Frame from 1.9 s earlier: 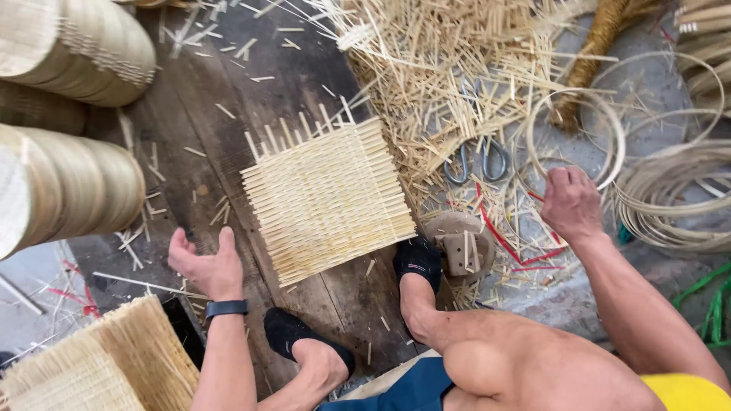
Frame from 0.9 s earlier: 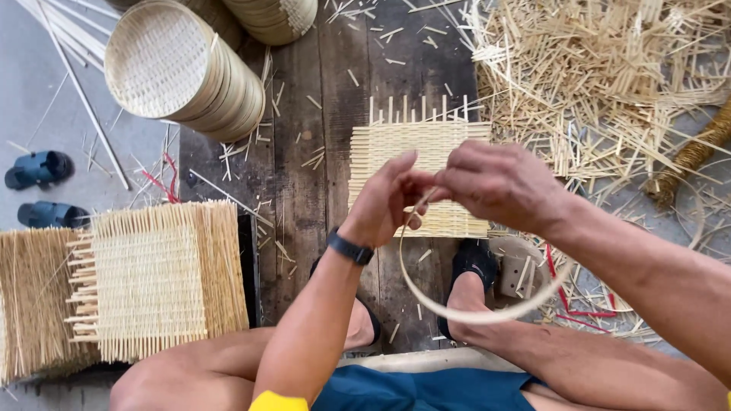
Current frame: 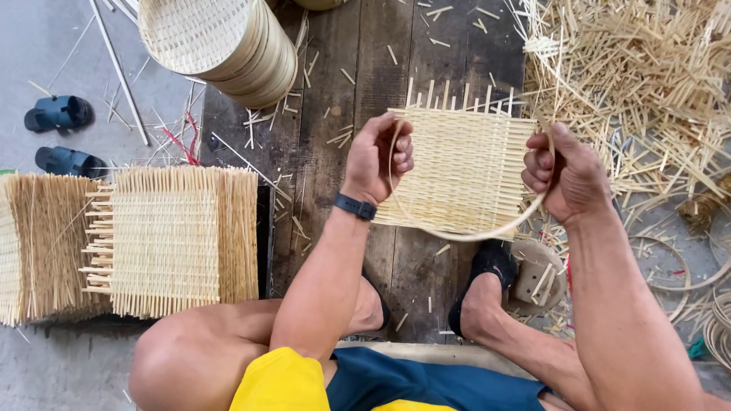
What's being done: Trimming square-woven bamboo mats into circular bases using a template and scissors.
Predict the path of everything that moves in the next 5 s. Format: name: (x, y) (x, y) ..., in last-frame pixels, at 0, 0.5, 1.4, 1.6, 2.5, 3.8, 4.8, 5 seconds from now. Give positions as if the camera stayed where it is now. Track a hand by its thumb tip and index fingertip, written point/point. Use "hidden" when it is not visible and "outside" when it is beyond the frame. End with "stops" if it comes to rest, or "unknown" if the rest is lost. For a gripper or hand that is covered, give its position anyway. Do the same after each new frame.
woven bamboo mat: (457, 169) (457, 169) (457, 169) (457, 169) (457, 169) (438, 137) (431, 150) (421, 157)
thin bamboo hoop: (472, 166) (443, 141) (426, 175) (427, 176) (431, 182) (429, 170) (424, 170) (416, 173)
left hand: (386, 110)/(398, 129) (368, 120)/(385, 121) (376, 164)/(372, 164) (380, 164)/(373, 163) (381, 174)/(378, 165) (423, 125)/(423, 124) (397, 118)/(393, 127) (388, 126)/(388, 141)
right hand: (555, 125)/(533, 146) (510, 151)/(500, 150) (476, 181)/(481, 177) (477, 181)/(485, 181) (483, 190)/(488, 188) (401, 202)/(401, 171) (406, 108)/(417, 125) (402, 116)/(412, 127)

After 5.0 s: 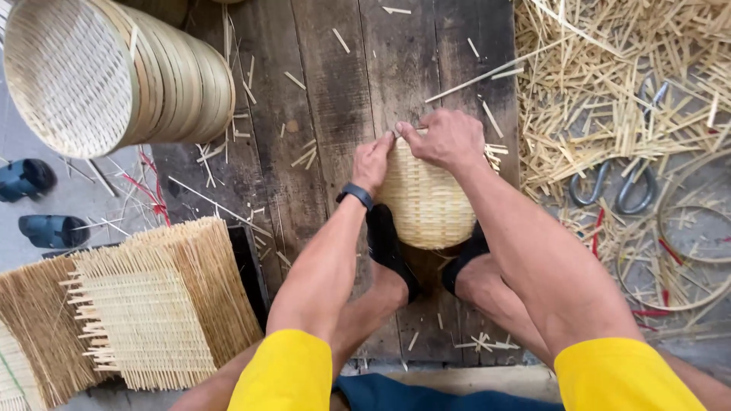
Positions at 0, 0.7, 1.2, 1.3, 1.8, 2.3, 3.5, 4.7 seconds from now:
woven bamboo mat: (432, 194) (442, 188) (428, 187) (430, 181) (453, 202) (470, 209) (464, 204) (470, 205)
round wooden template with block handle: hidden (436, 187) (427, 187) (429, 182) (452, 197) (474, 207) (466, 202) (474, 205)
large metal scissors: (628, 158) (628, 158) (605, 181) (613, 185) (617, 218) (524, 181) (568, 220) (553, 185)
left hand: (390, 137)/(394, 149) (428, 249)/(428, 241) (468, 186)/(389, 173) (457, 187)/(387, 169) (463, 225)/(466, 174) (486, 236)/(477, 172) (454, 235)/(486, 185) (474, 234)/(490, 178)
right hand: (403, 133)/(419, 137) (603, 218)/(624, 210) (581, 208)/(611, 199) (603, 198)/(614, 194) (580, 230)/(583, 243) (543, 202)/(568, 189) (533, 231)/(536, 244) (552, 196)/(586, 191)

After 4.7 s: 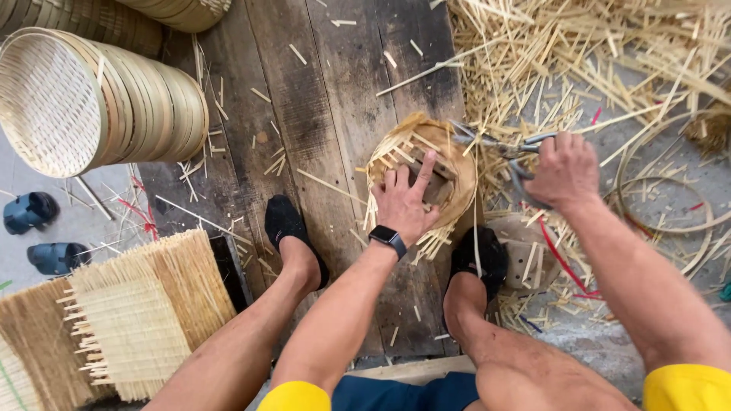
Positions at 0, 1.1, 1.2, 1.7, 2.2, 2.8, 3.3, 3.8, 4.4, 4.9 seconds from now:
woven bamboo mat: (423, 180) (421, 175) (422, 177) (419, 179) (416, 180) (422, 184) (420, 183) (419, 189) (419, 193) (420, 195)
round wooden template with block handle: (425, 179) (425, 175) (427, 177) (420, 181) (417, 180) (423, 184) (423, 181) (424, 189) (426, 195) (427, 197)
large metal scissors: (511, 152) (503, 152) (510, 153) (504, 152) (496, 147) (490, 147) (486, 137) (483, 145) (491, 131) (481, 149)
left hand: (433, 209)/(431, 150) (449, 196)/(437, 163) (445, 199)/(438, 167) (445, 202)/(404, 151) (442, 202)/(410, 147) (432, 222)/(437, 155) (452, 193)/(412, 148) (442, 221)/(433, 162) (430, 238)/(449, 184) (428, 239)/(449, 185)
right hand: (515, 163)/(549, 154) (520, 158)/(540, 152) (527, 159)/(546, 158) (522, 171)/(548, 151) (529, 156)/(535, 150) (510, 146)/(535, 147) (504, 144)/(524, 144) (509, 152)/(526, 148) (525, 150)/(540, 136) (517, 156)/(529, 149)

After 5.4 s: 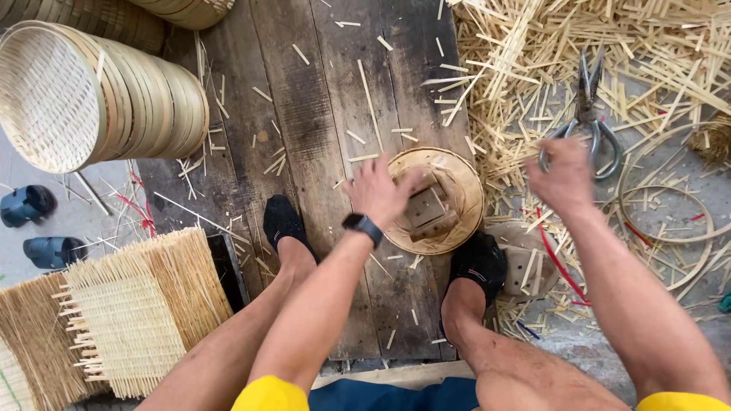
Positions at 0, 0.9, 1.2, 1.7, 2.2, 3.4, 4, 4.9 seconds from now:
woven bamboo mat: (431, 201) (431, 201) (428, 207) (422, 185) (410, 179) (372, 189) (380, 173) outside
round wooden template with block handle: (428, 203) (428, 203) (427, 208) (419, 184) (428, 185) (445, 213) (460, 222) (493, 243)
left hand: (422, 175)/(389, 160) (393, 160)/(390, 167) (384, 211)/(380, 211) (407, 224)/(409, 216) (384, 217)/(384, 201) (322, 179)/(339, 184) (337, 192)/(342, 190) outside
right hand: (526, 162)/(546, 150) (475, 186)/(486, 186) (477, 204)/(482, 206) (464, 215)/(461, 214) (429, 235)/(486, 161) (449, 255)/(488, 174) (473, 254)/(502, 190) (513, 273)/(542, 216)

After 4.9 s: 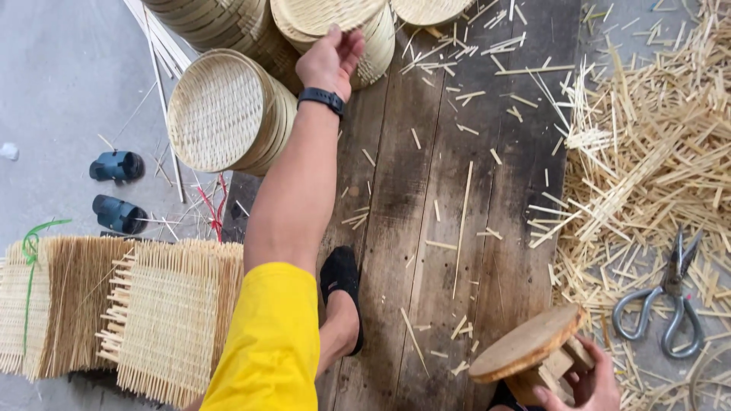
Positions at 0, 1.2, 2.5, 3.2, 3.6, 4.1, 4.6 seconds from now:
round wooden template with block handle: (531, 348) (496, 282) hidden hidden hidden hidden hidden
woven bamboo mat: hidden hidden (465, 307) (469, 260) (464, 259) (471, 255) (484, 271)
woven bamboo mat: (169, 329) (159, 303) (471, 243) (240, 290) stops
thin bamboo hoop: hidden hidden hidden hidden hidden outside (637, 264)
left hand: (334, 29)/(343, 31) (274, 313)/(270, 271) (427, 277)/(432, 275) (274, 303)/(277, 270) (408, 254)/(404, 246) (427, 257)/(421, 243) (511, 241)/(525, 239)
right hand: (542, 386)/(580, 340) (529, 317)/(524, 305) (541, 293)/(529, 285) (519, 289)/(528, 275) (524, 288)/(535, 278) outside outside/(729, 394)

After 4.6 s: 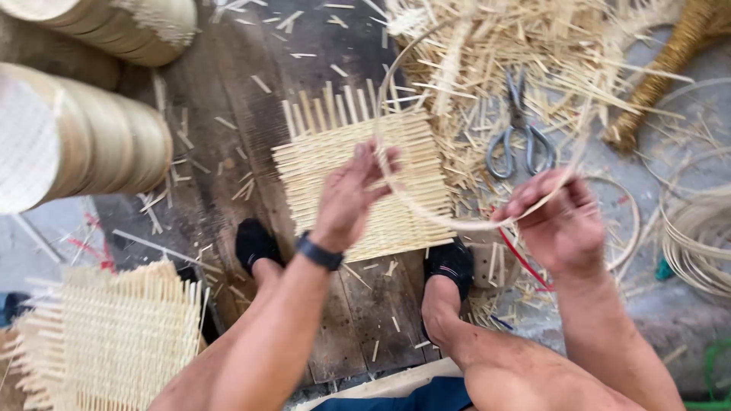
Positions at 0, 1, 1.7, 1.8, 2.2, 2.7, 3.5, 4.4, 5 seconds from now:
woven bamboo mat: (365, 185) (365, 185) (365, 185) (365, 185) (365, 185) (365, 185) (365, 185) (352, 172) (352, 166)
thin bamboo hoop: (485, 120) (458, 252) (416, 163) (410, 161) (385, 155) (374, 178) (379, 184) (382, 180) (377, 179)
left hand: (355, 148)/(374, 141) (328, 157)/(354, 209) (294, 147)/(306, 165) (295, 146)/(303, 170) (289, 158)/(302, 170) (311, 194)/(306, 190) (318, 197)/(312, 196) (335, 149)/(330, 140) (345, 130)/(348, 129)
right hand: (558, 191)/(548, 190) (379, 193)/(378, 194) (446, 98)/(432, 129) (437, 99)/(427, 134) (421, 126)/(418, 139) (414, 170)/(417, 164) (418, 169)/(423, 165) (353, 229)/(351, 180) (353, 161)/(349, 147)

